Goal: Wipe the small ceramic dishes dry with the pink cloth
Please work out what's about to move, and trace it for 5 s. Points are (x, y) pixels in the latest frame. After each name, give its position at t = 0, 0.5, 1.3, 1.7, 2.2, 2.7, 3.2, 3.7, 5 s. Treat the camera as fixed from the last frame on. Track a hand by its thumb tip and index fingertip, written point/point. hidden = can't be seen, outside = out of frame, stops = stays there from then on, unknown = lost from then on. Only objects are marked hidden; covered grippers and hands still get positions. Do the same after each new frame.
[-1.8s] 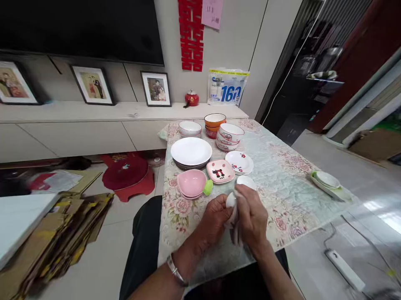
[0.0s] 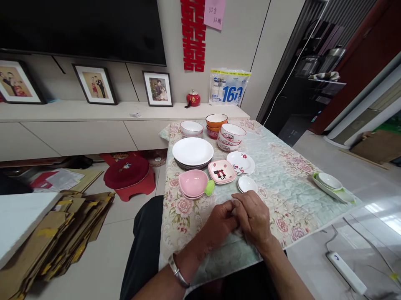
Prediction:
small white ceramic dish: (239, 205) (240, 204) (236, 207) (231, 204) (232, 198) (232, 198) (235, 198) (235, 200) (239, 204)
pink cloth: (236, 208) (245, 223) (242, 223) (231, 208) (233, 224) (235, 208) (235, 226) (239, 228) (244, 222)
left hand: (249, 218)/(244, 218) (242, 212)/(241, 209) (244, 214)/(241, 212) (240, 208)/(241, 201) (238, 205)/(238, 199) (235, 201)/(237, 198) (237, 205)/(239, 200) (238, 206)/(240, 201) (244, 212)/(241, 212)
right hand: (237, 201)/(230, 198) (256, 193)/(245, 189) (247, 193)/(236, 190) (231, 211)/(227, 192) (239, 201)/(235, 187) (235, 211)/(234, 197) (240, 207)/(236, 204) (241, 203)/(238, 201) (251, 191)/(243, 191)

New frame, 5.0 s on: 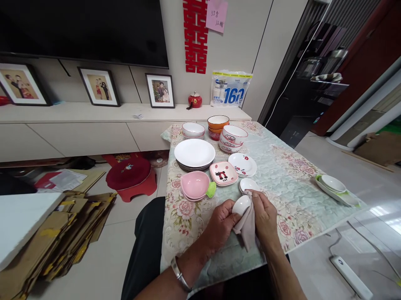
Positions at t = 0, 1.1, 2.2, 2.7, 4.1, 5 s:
small white ceramic dish: (241, 207) (239, 213) (238, 210) (233, 204) (233, 199) (239, 200)
pink cloth: (247, 225) (247, 238) (243, 236) (238, 236) (235, 239) (246, 238)
left hand: (246, 215)/(243, 215) (249, 218)/(246, 219) (248, 217)/(243, 219) (241, 208)/(241, 206) (238, 205)/(237, 200) (236, 200)/(237, 193)
right hand: (253, 194)/(246, 193) (243, 200)/(240, 205) (244, 198)/(239, 201) (238, 200)/(230, 193) (240, 208)/(236, 207) (248, 205)/(249, 197)

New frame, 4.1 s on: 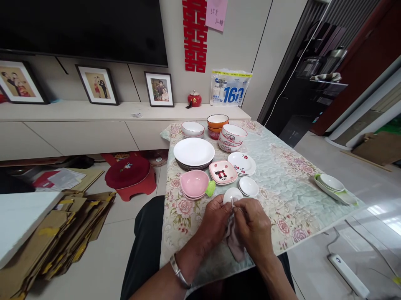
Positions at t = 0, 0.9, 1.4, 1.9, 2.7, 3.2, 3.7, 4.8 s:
pink cloth: (234, 237) (244, 236) (245, 236) (238, 246) stops
left hand: (237, 203)/(236, 199) (235, 199)/(237, 191) (227, 194)/(232, 189) unknown
right hand: (239, 206)/(235, 205) (248, 203)/(248, 196) (247, 205)/(245, 199) (233, 206)/(228, 206) (235, 214)/(231, 212) (234, 215)/(230, 213) (233, 216)/(230, 214) (236, 213)/(232, 214)

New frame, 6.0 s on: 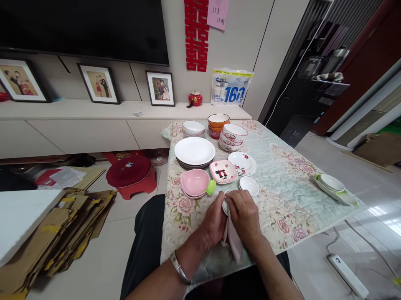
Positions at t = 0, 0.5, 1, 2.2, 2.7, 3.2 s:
small white ceramic dish: (228, 203) (229, 202) (231, 203) (243, 197) (243, 192) hidden
pink cloth: (233, 238) (233, 235) (242, 234) (258, 210) (257, 212) (252, 209)
left hand: (226, 191)/(235, 197) (228, 192)/(236, 193) (230, 186)/(238, 188) (243, 182)/(249, 195) (244, 183)/(247, 194) unknown
right hand: (230, 198)/(226, 200) (233, 196)/(230, 194) (235, 193)/(228, 192) (252, 185)/(245, 179) (252, 185)/(246, 180) (249, 184)/(243, 180)

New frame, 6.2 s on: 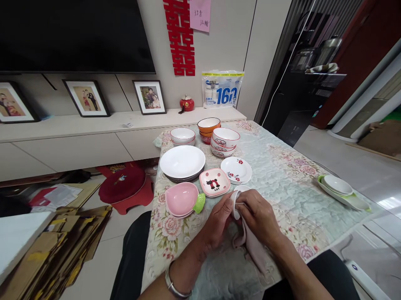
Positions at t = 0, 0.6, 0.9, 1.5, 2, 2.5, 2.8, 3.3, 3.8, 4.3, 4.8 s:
small white ceramic dish: (236, 205) (239, 213) (237, 214) (236, 210) (235, 209) (237, 208) (237, 211) (236, 209) (243, 217) (237, 210) (239, 208)
pink cloth: (252, 242) (252, 239) (252, 239) (251, 242) (252, 241) (252, 241) (251, 241) (252, 234) (259, 239) (250, 240) (248, 238)
left hand: (234, 198)/(244, 199) (237, 201)/(247, 208) (239, 203)/(250, 204) (243, 206)/(248, 209) (242, 206)/(245, 207) (244, 210)/(244, 200) (247, 213)/(244, 207) (245, 209)/(241, 205) (252, 225)/(249, 215) (245, 209)/(244, 219) (237, 212)/(241, 209)
right hand: (241, 202)/(237, 206) (245, 201)/(238, 197) (244, 201)/(237, 197) (245, 205)/(236, 202) (245, 206)/(236, 202) (245, 204)/(237, 200) (244, 203)/(235, 201) (247, 200)/(245, 200) (247, 200)/(245, 205) (241, 207)/(232, 199) (245, 204)/(236, 200)

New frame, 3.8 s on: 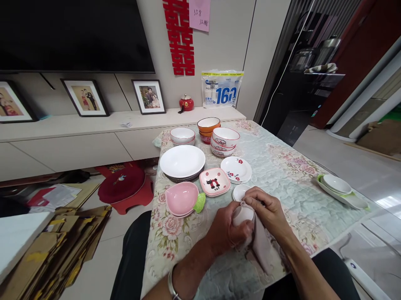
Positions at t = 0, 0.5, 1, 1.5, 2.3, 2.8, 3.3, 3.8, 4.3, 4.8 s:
small white ceramic dish: (242, 216) (237, 209) (238, 207) (239, 204) (238, 206) (236, 203) (234, 203) (237, 204) (236, 205) (231, 202)
pink cloth: (259, 238) (250, 238) (248, 237) (246, 234) (244, 235) (241, 234) (239, 235) (240, 233) (240, 233) (236, 242)
left hand: (252, 224)/(249, 214) (245, 208)/(243, 218) (237, 211)/(241, 208) (236, 206)/(240, 203) (235, 206)/(239, 207) (231, 202)/(235, 204) (227, 200)/(233, 204) (228, 203)/(233, 205) (231, 204)/(235, 205) (222, 200)/(227, 199)
right hand: (247, 198)/(244, 204) (241, 206)/(232, 198) (245, 203)/(236, 199) (244, 200)/(241, 203) (244, 202)/(241, 200) (241, 201)/(242, 210) (239, 201)/(241, 213) (241, 201)/(241, 209) (242, 202)/(243, 208) (233, 205)/(233, 218)

